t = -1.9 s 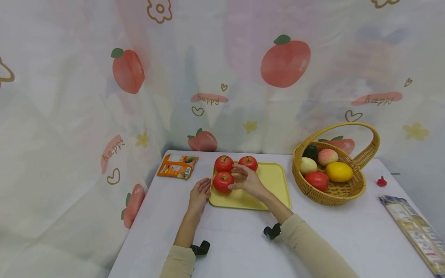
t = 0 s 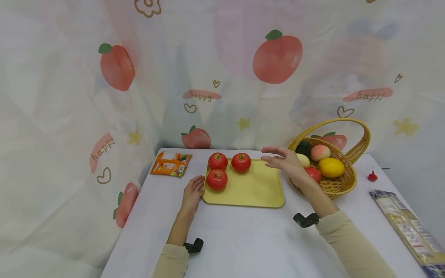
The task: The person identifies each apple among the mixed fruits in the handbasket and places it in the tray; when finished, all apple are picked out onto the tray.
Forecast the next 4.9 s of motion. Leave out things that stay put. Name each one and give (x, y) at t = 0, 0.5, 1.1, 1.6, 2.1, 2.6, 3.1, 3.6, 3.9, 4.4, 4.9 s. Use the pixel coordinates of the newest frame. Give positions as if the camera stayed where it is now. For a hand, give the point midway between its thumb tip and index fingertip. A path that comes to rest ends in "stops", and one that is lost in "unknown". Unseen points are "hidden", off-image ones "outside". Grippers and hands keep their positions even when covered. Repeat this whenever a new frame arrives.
right hand: (272, 154) (286, 150) (309, 148) (322, 148) (322, 157) (323, 162) (319, 166) (317, 168) (317, 167) (321, 164) (324, 160)

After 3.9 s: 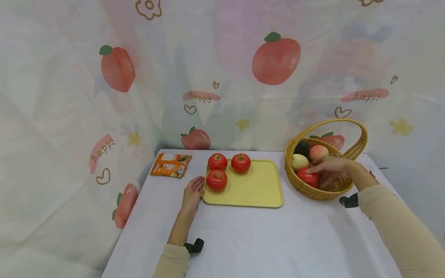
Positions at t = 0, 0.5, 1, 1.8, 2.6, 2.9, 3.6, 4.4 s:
red apple: (307, 178) (310, 176) (313, 171) (311, 163) (302, 168) (295, 171) (279, 174) (263, 174)
right hand: (316, 167) (319, 164) (322, 159) (321, 153) (311, 158) (305, 160) (288, 166) (270, 168)

